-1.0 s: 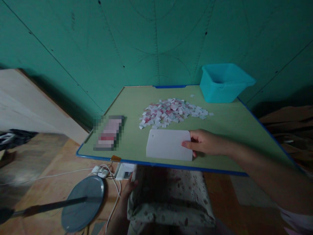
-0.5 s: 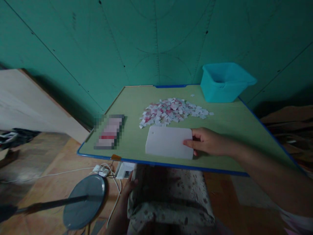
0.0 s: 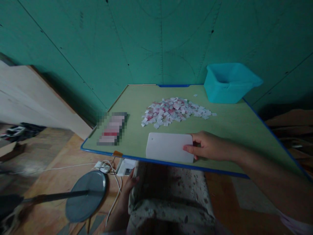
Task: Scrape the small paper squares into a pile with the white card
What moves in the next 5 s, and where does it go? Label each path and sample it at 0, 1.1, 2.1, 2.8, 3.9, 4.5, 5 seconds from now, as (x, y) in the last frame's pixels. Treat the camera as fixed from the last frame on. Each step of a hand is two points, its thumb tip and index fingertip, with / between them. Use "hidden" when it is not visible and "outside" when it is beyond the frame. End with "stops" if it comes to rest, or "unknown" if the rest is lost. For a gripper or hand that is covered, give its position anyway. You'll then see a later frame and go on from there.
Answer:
white card: (170, 148) (177, 119) (186, 121) (192, 121) (192, 124) (190, 120) hidden
bin with speckled lining: (170, 195) (178, 198) hidden (178, 198) stops
left hand: (139, 177)/(134, 173) (147, 176)/(146, 168) unknown
right hand: (184, 150)/(187, 153) (186, 125)/(185, 124) (194, 124)/(199, 129) (199, 122)/(203, 126) (200, 120)/(201, 124) (199, 118)/(199, 121) unknown

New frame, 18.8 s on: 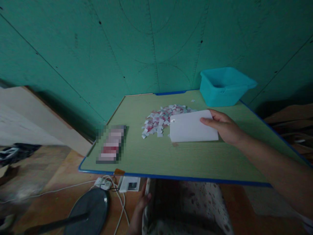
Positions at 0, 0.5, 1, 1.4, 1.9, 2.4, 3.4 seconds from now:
white card: (194, 127) (184, 138) (184, 132) (184, 133) (179, 149) (177, 159) (186, 125)
small pink paper square: (175, 144) (175, 144) (175, 144) (174, 151) (171, 167) hidden hidden
right hand: (200, 119)/(196, 118) (194, 135)/(193, 134) (194, 129)/(193, 128) (193, 131)/(192, 130) (190, 146)/(193, 147) (188, 157)/(191, 157) (195, 122)/(196, 124)

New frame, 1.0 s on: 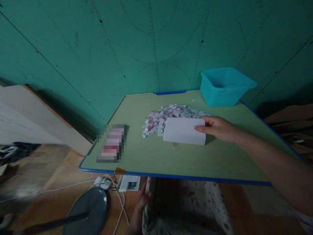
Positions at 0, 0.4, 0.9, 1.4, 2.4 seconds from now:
white card: (184, 131) (185, 132) (180, 148) (178, 158) (187, 124)
small pink paper square: (175, 144) (174, 150) (172, 166) hidden hidden
right hand: (195, 128)/(193, 127) (194, 130)/(193, 129) (190, 145)/(193, 146) (189, 156)/(192, 156) (196, 121)/(196, 123)

